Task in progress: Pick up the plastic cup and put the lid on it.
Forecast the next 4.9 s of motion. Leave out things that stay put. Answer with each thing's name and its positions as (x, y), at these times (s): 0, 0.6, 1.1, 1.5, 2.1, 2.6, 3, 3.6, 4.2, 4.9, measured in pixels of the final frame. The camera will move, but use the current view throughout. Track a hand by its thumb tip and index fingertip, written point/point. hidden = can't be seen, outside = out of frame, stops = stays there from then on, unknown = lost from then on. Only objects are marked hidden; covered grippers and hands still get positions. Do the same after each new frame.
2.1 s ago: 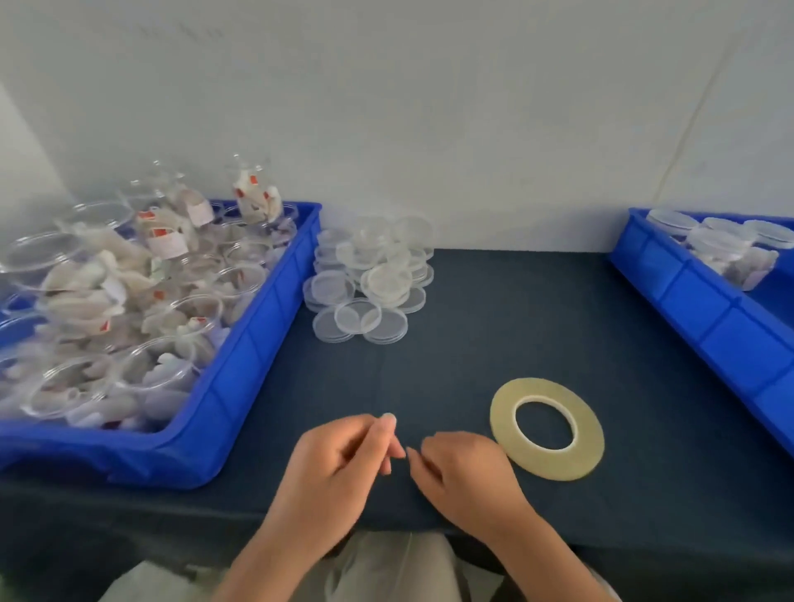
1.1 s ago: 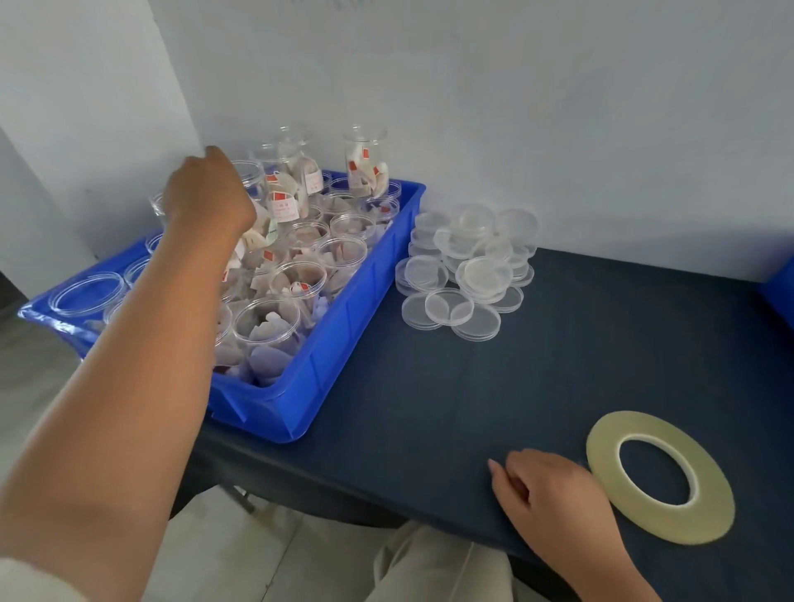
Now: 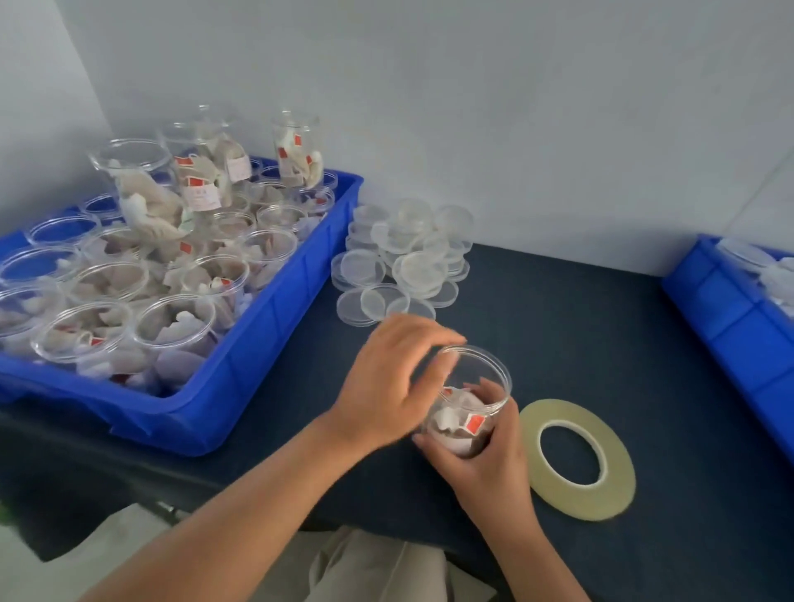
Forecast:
clear plastic cup with tea bags: (466, 403) (457, 404) (446, 417) (452, 426) (459, 427) (459, 432) (464, 431) (466, 428) (478, 430) (468, 433)
clear round plastic lid: (385, 302) (379, 295) (398, 357) (449, 390) (468, 401) (471, 400) (475, 409) (483, 407) (491, 407) (481, 418)
left hand: (454, 353)/(459, 339) (403, 321)/(367, 268) (402, 361)/(412, 338) (479, 405)/(472, 339) (511, 424)/(472, 385) (492, 438)/(503, 397) (540, 446)/(480, 362) (507, 456)/(468, 351) (503, 447)/(504, 374) (494, 442)/(485, 390)
right hand: (419, 445)/(470, 389) (408, 446)/(468, 382) (398, 463)/(454, 388) (398, 460)/(452, 387) (410, 458)/(438, 400) (412, 460)/(454, 395) (408, 451)/(441, 385) (413, 455)/(453, 389) (421, 454)/(463, 391) (417, 456)/(453, 394)

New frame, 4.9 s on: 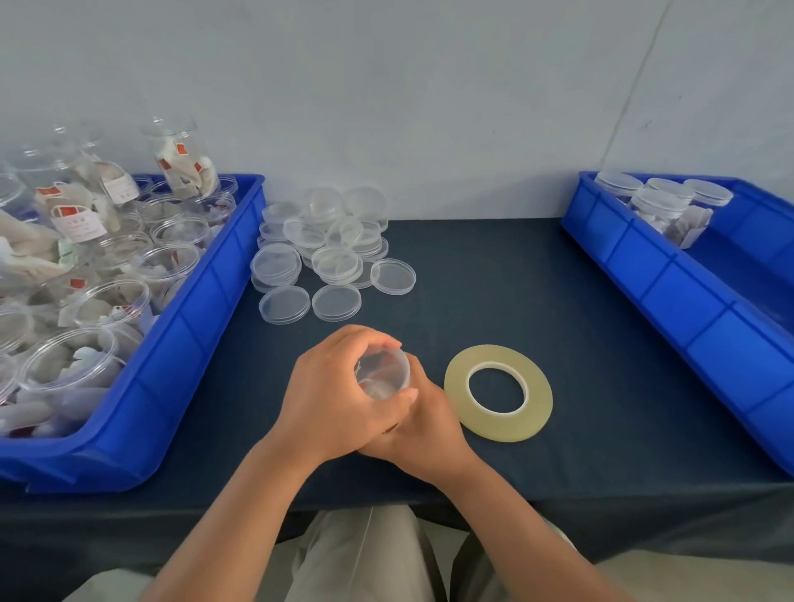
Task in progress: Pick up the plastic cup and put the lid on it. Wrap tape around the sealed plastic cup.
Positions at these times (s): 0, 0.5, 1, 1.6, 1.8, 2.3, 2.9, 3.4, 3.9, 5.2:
clear plastic cup with tea bags: (382, 390) (377, 407) (376, 412) (372, 396) (372, 396) (372, 396) (372, 402) (377, 417) (381, 428) (369, 438)
yellowish tape roll: (498, 391) (498, 391) (499, 390) (479, 381) (480, 379) (472, 391) (466, 396) (460, 402) (469, 391) (484, 429)
left hand: (411, 393)/(396, 349) (414, 404)/(399, 338) (423, 414)/(406, 348) (432, 357)/(432, 359) (433, 362)/(431, 369) (448, 429)/(429, 445) (405, 413)/(357, 344) (392, 374)/(356, 316) (416, 395)/(372, 343) (375, 367)/(372, 357)
right hand: (351, 426)/(373, 361) (433, 430)/(460, 354) (500, 410)/(506, 409) (475, 419)/(482, 409) (475, 413)/(481, 405) (465, 429)/(438, 385) (464, 418)/(446, 424) (436, 393)/(444, 424) (425, 379)/(433, 420) (437, 394)/(418, 405)

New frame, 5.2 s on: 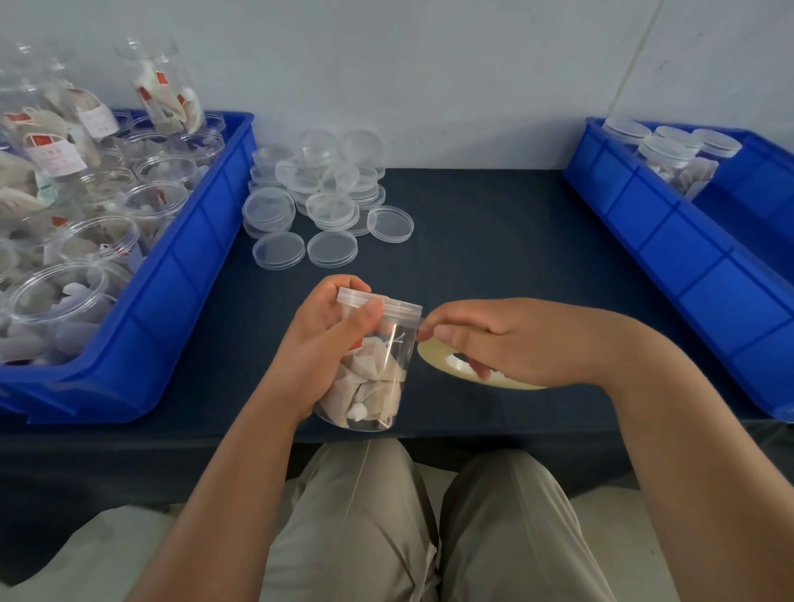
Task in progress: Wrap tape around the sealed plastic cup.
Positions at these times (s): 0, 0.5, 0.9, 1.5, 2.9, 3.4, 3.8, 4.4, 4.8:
clear plastic cup with tea bags: (370, 364) (357, 365) (369, 370) (394, 357) (408, 370) (416, 364) (394, 372) (368, 390) (383, 399)
clear round plastic lid: (380, 305) (369, 295) (385, 300) (407, 302) (427, 310) (423, 312) (400, 308) (377, 310) (393, 315)
yellowish tape roll: (481, 361) (464, 329) (469, 331) hidden (496, 341) (494, 342) (484, 335) (488, 321) (496, 330)
left hand: (375, 300)/(371, 294) (340, 293)/(372, 301) (366, 290)/(405, 302) (399, 301)/(388, 260) (380, 293)/(400, 288) (451, 341)/(411, 290) (402, 313)/(400, 303) (328, 300)/(407, 310) (344, 287)/(412, 309)
right hand: (437, 327)/(417, 339) (438, 304)/(436, 320) (428, 311)/(422, 310) (434, 318)/(428, 317) (456, 329)/(479, 359) (448, 337)/(485, 360) (468, 333)/(481, 363) (476, 314)/(470, 327) (453, 312)/(449, 339)

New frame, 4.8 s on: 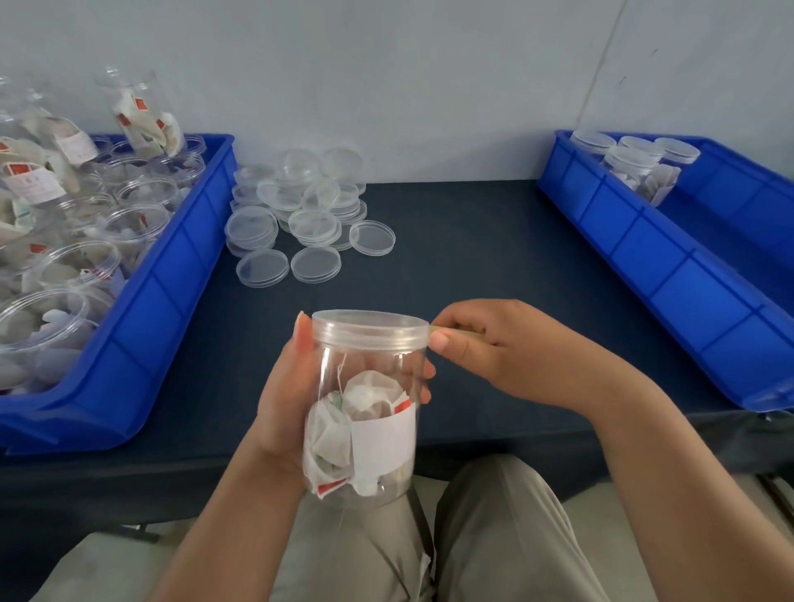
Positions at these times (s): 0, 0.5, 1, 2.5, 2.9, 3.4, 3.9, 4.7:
clear plastic cup with tea bags: (363, 410) (376, 393) (379, 377) (369, 378) (367, 378) (366, 373) (360, 385) (375, 410)
clear round plastic lid: (370, 328) (393, 328) (380, 322) (370, 317) (370, 320) (378, 333) (346, 323) (371, 336)
left hand: (323, 303)/(392, 321) (341, 301)/(379, 320) (415, 350)/(362, 283) (409, 345)/(367, 276) (404, 344)/(362, 281) (428, 366)/(373, 303) (369, 333)/(344, 294) (388, 347)/(376, 310)
right hand: (428, 323)/(429, 348) (426, 342)/(455, 370) (408, 338)/(457, 369) (436, 332)/(419, 335) (439, 330)/(428, 343) (435, 347)/(419, 337) (441, 343)/(428, 309) (400, 347)/(387, 325)

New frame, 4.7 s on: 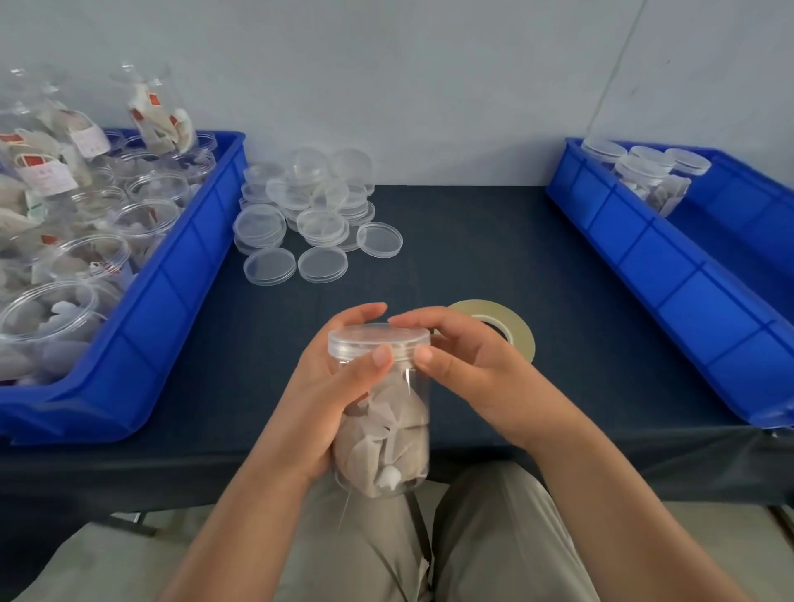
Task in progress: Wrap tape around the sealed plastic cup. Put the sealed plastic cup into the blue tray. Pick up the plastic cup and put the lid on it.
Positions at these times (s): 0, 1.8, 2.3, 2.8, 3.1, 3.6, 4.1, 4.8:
clear plastic cup with tea bags: (381, 413) hidden hidden hidden hidden (644, 183) stops
clear round plastic lid: (378, 339) hidden hidden hidden hidden (643, 167) stops

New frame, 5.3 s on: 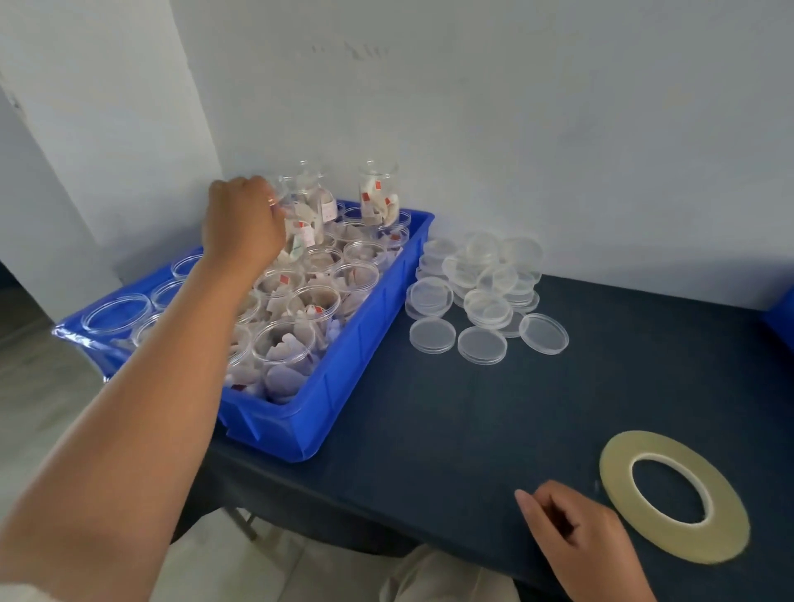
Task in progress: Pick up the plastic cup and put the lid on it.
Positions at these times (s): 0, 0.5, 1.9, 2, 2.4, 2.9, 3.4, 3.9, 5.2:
clear plastic cup with tea bags: (254, 233) (522, 421) (538, 440) (536, 443) (529, 454) (538, 465) (521, 472) (518, 482) (534, 459)
clear round plastic lid: (543, 334) (543, 334) (480, 355) (495, 375) (527, 408) (551, 440) (555, 443) (546, 463) (541, 437)
left hand: (267, 206)/(256, 203) (543, 429)/(505, 412) (462, 332)/(474, 333) (475, 338)/(488, 322) (515, 368)/(548, 350) (580, 458)/(591, 417) (610, 494)/(609, 476) (596, 496)/(584, 450) (594, 452)/(558, 405)
right hand: (523, 504)/(549, 538) (483, 505)/(538, 410) (498, 473)/(556, 424) (494, 475)/(556, 425) (489, 483)/(550, 423) (492, 490)/(537, 420) (496, 490)/(531, 428) (488, 506)/(521, 427) (489, 489)/(528, 424)

